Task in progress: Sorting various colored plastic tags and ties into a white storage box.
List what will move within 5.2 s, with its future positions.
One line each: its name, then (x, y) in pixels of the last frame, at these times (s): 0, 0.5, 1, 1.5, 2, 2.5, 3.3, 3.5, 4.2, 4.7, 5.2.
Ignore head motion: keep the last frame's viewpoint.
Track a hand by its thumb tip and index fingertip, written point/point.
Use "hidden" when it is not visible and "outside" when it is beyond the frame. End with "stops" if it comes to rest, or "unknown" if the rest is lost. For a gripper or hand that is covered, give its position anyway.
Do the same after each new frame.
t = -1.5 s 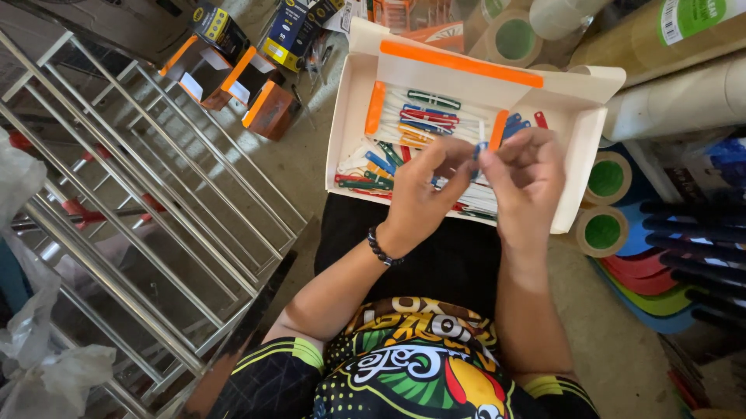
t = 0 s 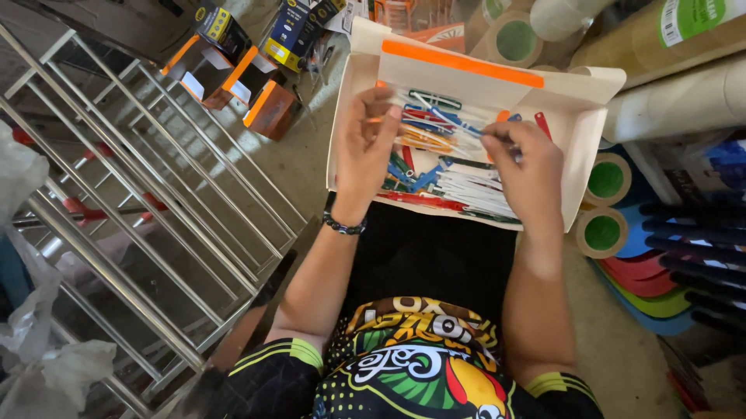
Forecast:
blue plastic fastener with white tie: (449, 119) (433, 111) stops
blue plastic tag: (428, 177) (428, 177) (448, 170) (468, 139) (451, 126) (458, 138) (469, 143) (472, 148) (476, 153) (463, 149) (465, 145)
white plastic tie strip: hidden hidden hidden (503, 164) (490, 156) (481, 169) (476, 155) (482, 152) (479, 159) (456, 143) (458, 139)
left hand: (397, 111)/(393, 96) (423, 171)/(420, 167) (435, 175)/(431, 169) (461, 148)/(457, 125) (441, 124)/(443, 129) (442, 129)/(441, 136) (466, 154)/(463, 159) (470, 156)/(463, 161) (472, 165)/(467, 158) (457, 151)/(457, 156) (455, 148)/(459, 132)
right hand: (485, 141)/(488, 134) (479, 147)/(487, 133) (495, 198)/(494, 188) (476, 175)/(478, 177) (508, 168)/(494, 163) (488, 179)/(486, 170) (484, 168)/(491, 157) (488, 162)/(498, 146) (484, 171)/(514, 150) (509, 163)/(504, 150) (497, 174)/(493, 168)

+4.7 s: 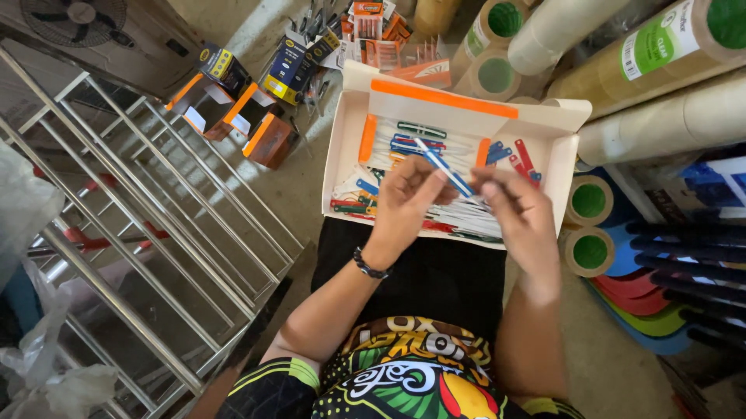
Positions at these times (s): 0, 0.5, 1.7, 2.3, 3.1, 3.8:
blue plastic tag: (448, 172) (449, 169) (420, 142) (429, 149) (433, 147) (427, 140)
white plastic tie strip: (442, 166) (444, 163) (420, 141) (429, 148) (433, 146) (427, 140)
left hand: (444, 174)/(443, 179) (441, 171)/(444, 157) (391, 137)/(393, 137) (400, 140)/(401, 138) (403, 146)/(413, 137) (395, 142)/(393, 128)
right hand: (492, 184)/(486, 173) (482, 195)/(478, 189) (456, 151)/(455, 146) (463, 158)/(460, 152) (460, 153)/(465, 148) (461, 152)/(463, 147)

